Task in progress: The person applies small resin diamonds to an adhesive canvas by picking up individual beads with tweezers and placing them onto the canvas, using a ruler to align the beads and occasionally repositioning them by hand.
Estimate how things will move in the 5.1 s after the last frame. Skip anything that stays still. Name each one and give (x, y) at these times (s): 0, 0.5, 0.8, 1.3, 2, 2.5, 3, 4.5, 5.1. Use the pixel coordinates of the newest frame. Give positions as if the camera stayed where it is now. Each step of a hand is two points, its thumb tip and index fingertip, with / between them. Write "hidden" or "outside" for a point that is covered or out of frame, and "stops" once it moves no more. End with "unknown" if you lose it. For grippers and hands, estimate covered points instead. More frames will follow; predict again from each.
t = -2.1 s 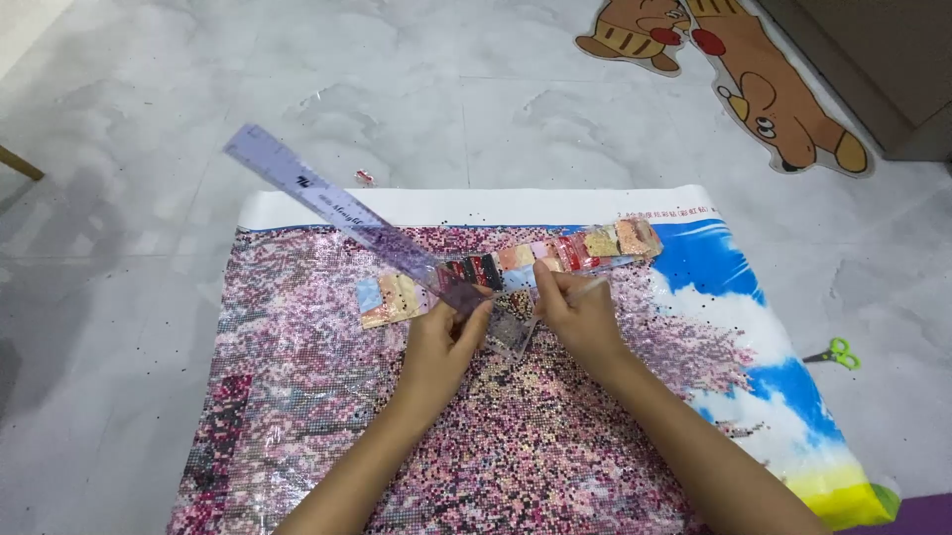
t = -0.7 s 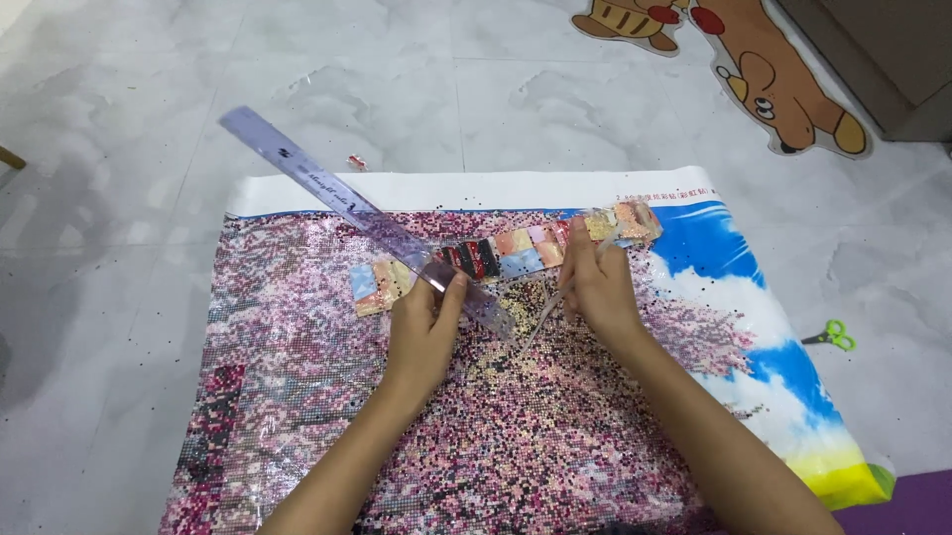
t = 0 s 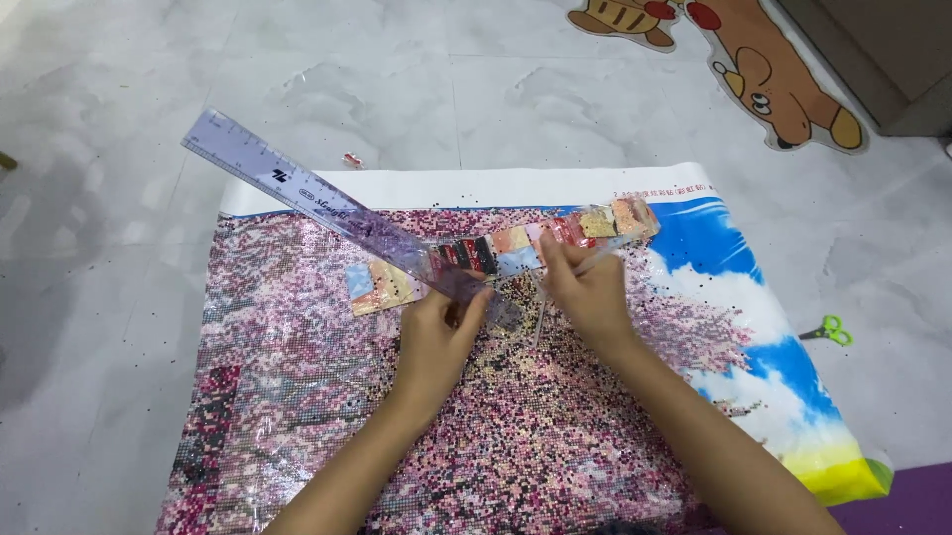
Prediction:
translucent purple ruler: (361, 224) (357, 221) (358, 220) (359, 218) (358, 209) (415, 216) (430, 216) (343, 219) (331, 216)
thin white bead applicator tool: (580, 267) (552, 297) (555, 294) (554, 293) (585, 288) (583, 308) (564, 311) (587, 297) (562, 284)
left hand: (488, 295)/(486, 285) (486, 295)/(484, 280) (486, 295)/(484, 279) (487, 296)/(484, 280) (481, 293)/(484, 280) (507, 320)/(512, 306) (510, 326)/(510, 313) (486, 299)/(487, 285) (474, 289)/(473, 276)
right hand: (544, 236)/(543, 289) (512, 278)/(535, 329) (515, 275)/(538, 327) (514, 275)/(537, 328) (570, 249)/(572, 296) (552, 287)/(556, 337) (529, 296)/(544, 340) (552, 286)/(561, 334) (520, 262)/(528, 306)

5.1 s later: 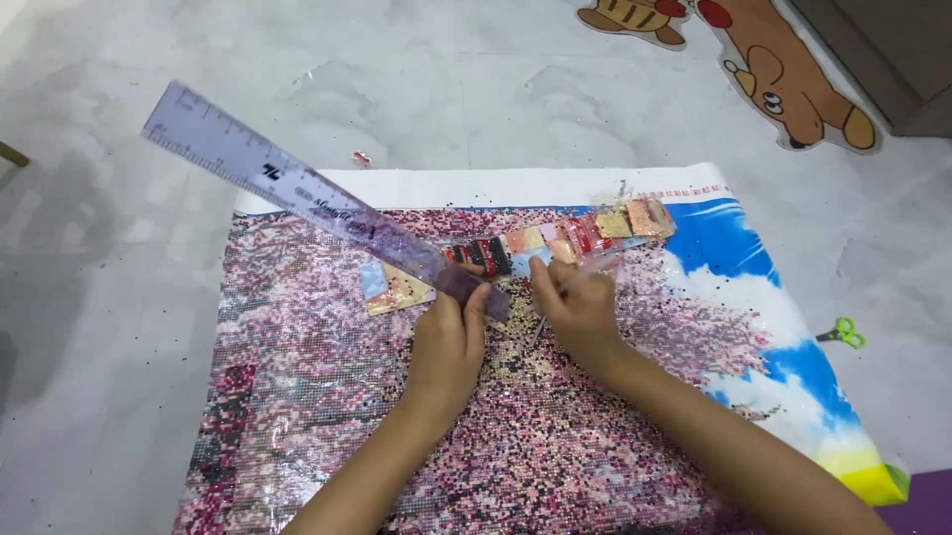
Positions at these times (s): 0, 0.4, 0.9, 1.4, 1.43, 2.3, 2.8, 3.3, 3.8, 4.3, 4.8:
translucent purple ruler: (342, 215) (366, 212) (391, 220) (423, 218) (422, 218) (411, 220) (395, 219) (351, 220) (350, 216) (352, 211) (450, 200)
thin white bead applicator tool: (573, 285) (572, 280) (587, 281) (597, 297) (598, 297) (587, 307) (590, 303) (604, 287) (565, 291) (577, 288) (599, 331)
left hand: (486, 290)/(484, 276) (490, 292)/(488, 281) (513, 305)/(511, 294) (524, 320)/(522, 304) (524, 319)/(521, 303) (516, 316)/(515, 299) (510, 311)/(511, 293) (491, 296)/(491, 284) (483, 294)/(486, 281) (485, 294)/(489, 282) (515, 328)/(527, 328)
right hand: (530, 262)/(538, 307) (531, 262)/(542, 313) (571, 258)/(561, 312) (567, 287)/(568, 329) (564, 287)/(567, 329) (557, 288)/(560, 331) (560, 289)/(561, 332) (586, 276)/(571, 316) (521, 275)/(541, 323) (535, 273)/(542, 317) (555, 320)/(562, 370)

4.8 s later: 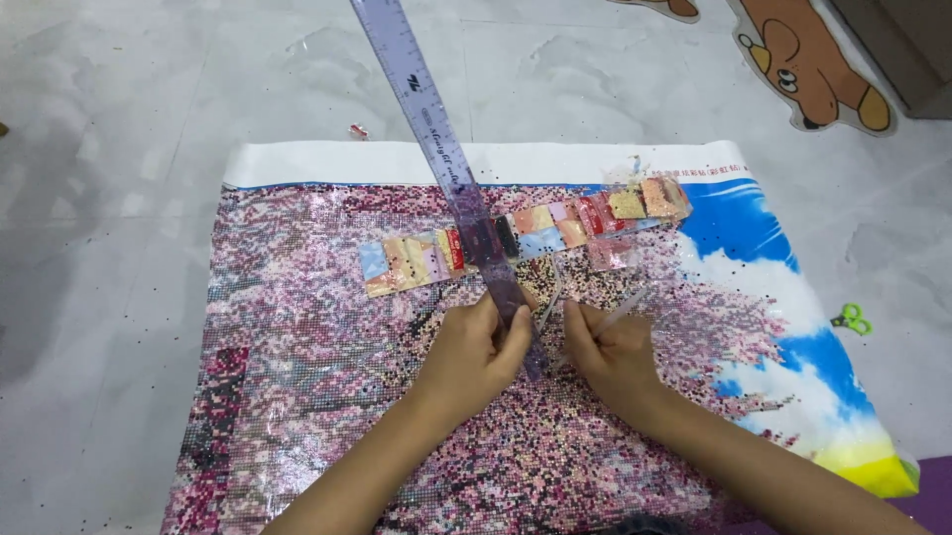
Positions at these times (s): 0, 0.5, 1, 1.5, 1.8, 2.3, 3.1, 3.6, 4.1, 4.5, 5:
translucent purple ruler: (457, 178) (481, 182) (494, 197) (486, 196) (354, 186) (346, 184) (351, 186) (387, 195) (416, 198) (594, 235) (678, 215)
thin white bead applicator tool: (610, 320) (585, 351) (584, 355) (596, 338) (650, 306) (575, 329) (585, 311) (583, 319) (579, 320) (668, 339) (723, 273)
left hand: (524, 316)/(536, 315) (529, 324)/(537, 327) (532, 330)/(534, 332) (531, 328)/(535, 333) (482, 278)/(499, 274) (475, 273)/(491, 269) (475, 274)/(492, 272) (492, 286)/(505, 283) (504, 298)/(516, 296) (565, 377)/(552, 381) (579, 371)/(496, 237)
right hand: (565, 308)/(570, 359) (545, 326)/(570, 370) (543, 328)/(564, 370) (553, 339)/(559, 354) (599, 283)/(576, 267) (529, 368)/(555, 247) (528, 371)/(569, 235) (526, 372)/(564, 242) (526, 380)/(557, 244) (571, 319)/(558, 317) (690, 232)/(660, 221)

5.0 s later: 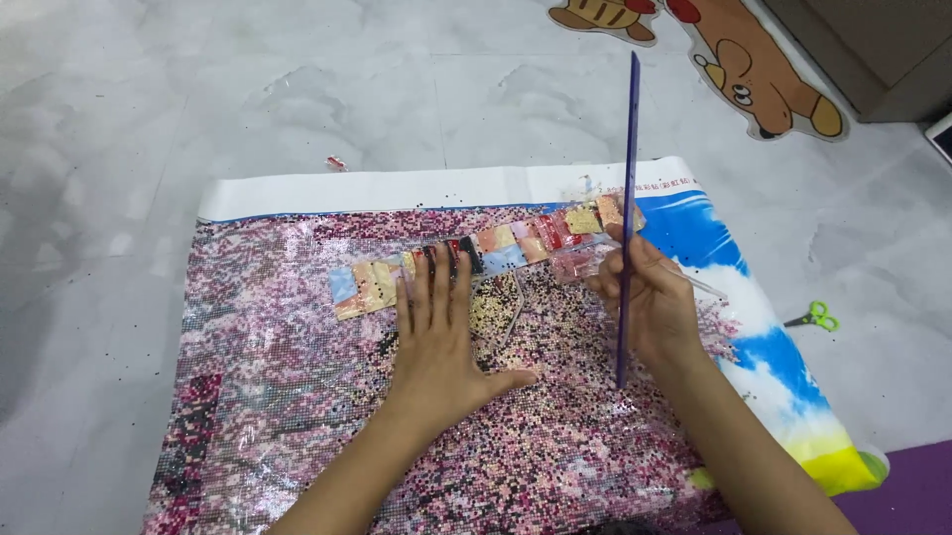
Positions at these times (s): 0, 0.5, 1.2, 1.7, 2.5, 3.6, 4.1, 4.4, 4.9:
translucent purple ruler: (628, 223) (633, 223) (610, 232) (404, 193) (317, 190) (393, 199) (419, 204) stops
thin white bead applicator tool: (672, 275) (676, 273) (663, 279) (560, 254) (548, 274) (549, 312) (529, 320) (546, 315) (542, 322)
left hand: (542, 376)/(458, 253) (541, 367)/(470, 256) (512, 324)/(438, 237) (439, 285)/(461, 283) (425, 276)/(417, 262) (479, 325)/(487, 319) (481, 344)/(488, 337) stops
right hand: (639, 238)/(613, 229) (648, 236)/(619, 225) (622, 246)/(597, 237) (590, 204)/(515, 250) (503, 262)/(522, 309) (514, 294)/(524, 345) (491, 313)/(506, 351) (509, 297)/(516, 342) (496, 314)/(511, 353)

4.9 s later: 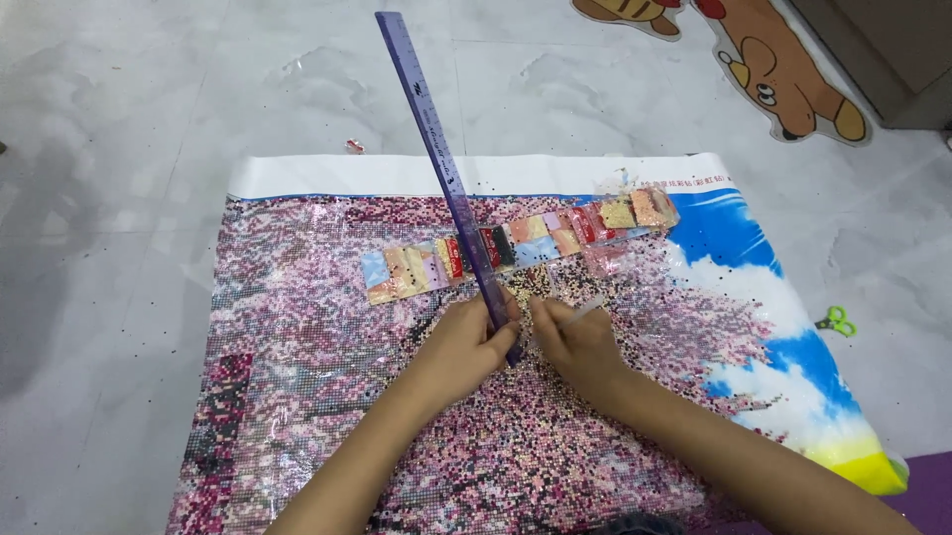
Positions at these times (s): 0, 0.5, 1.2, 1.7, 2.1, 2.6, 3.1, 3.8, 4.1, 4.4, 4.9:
translucent purple ruler: (454, 193) (435, 199) (358, 178) (364, 179) (437, 193) (446, 193) (452, 193) (442, 196) (422, 189) (383, 191) (375, 198)
thin white bead applicator tool: (576, 315) (594, 308) (584, 266) (590, 265) (607, 295) (582, 316) (584, 308) (599, 299) (643, 270) (642, 264) (581, 267)
left hand: (510, 335)/(515, 329) (508, 322)/(512, 316) (488, 276)/(500, 275) (495, 285)/(503, 278) (528, 330)/(533, 311) (526, 333)/(530, 315) (527, 336)/(527, 318) (524, 334)/(526, 322) (489, 281)/(507, 297) (471, 263)/(495, 280) (464, 265)/(487, 279)
right hand: (530, 305)/(541, 345) (542, 302)/(549, 332) (540, 253)/(548, 298) (564, 247)/(552, 297) (574, 286)/(569, 338) (545, 304)/(555, 344) (543, 304)/(552, 341) (556, 293)/(559, 336) (637, 240)/(614, 282) (633, 232)/(601, 255) (531, 256)/(537, 301)

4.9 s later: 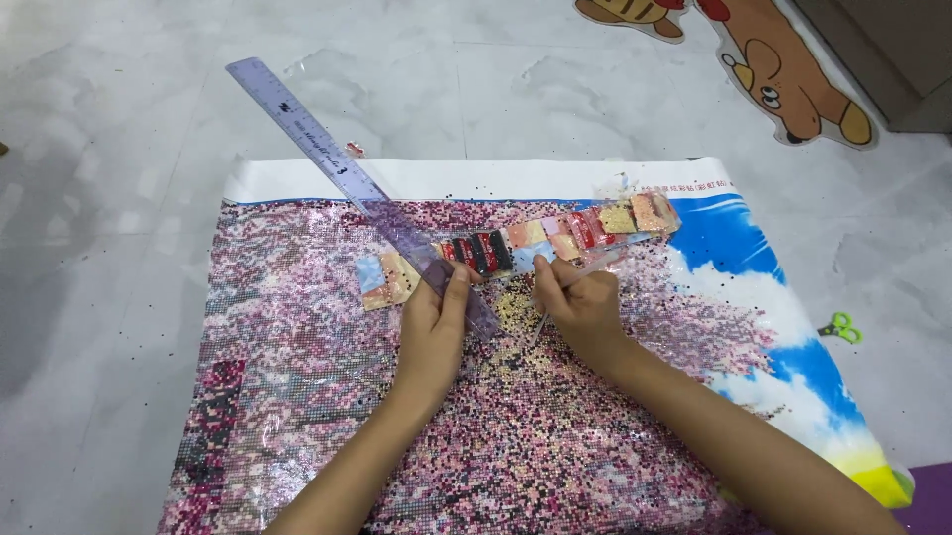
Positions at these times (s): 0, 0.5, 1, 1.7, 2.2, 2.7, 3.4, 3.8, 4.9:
translucent purple ruler: (372, 202) (374, 201) (378, 203) (445, 223) (450, 205) (457, 206) (571, 218) (580, 229) (287, 153)
thin white bead applicator tool: (583, 273) (570, 285) (570, 287) (632, 307) (612, 314) (618, 305) (678, 275) (675, 275) hidden
left hand: (462, 271)/(486, 285) (456, 265)/(486, 285) (449, 266)/(483, 282) (506, 303)/(521, 300) (538, 336)/(534, 314) (540, 338)/(529, 316) (549, 350)/(542, 350) (556, 349)/(539, 354) (505, 294)/(465, 275)
right hand: (531, 262)/(538, 308) (522, 275)/(538, 317) (522, 279)/(540, 320) (605, 284)/(588, 331) (576, 300)/(577, 350) (580, 298)/(575, 343) (666, 249)/(643, 287) (666, 248)/(645, 286) (899, 382)/(836, 455)

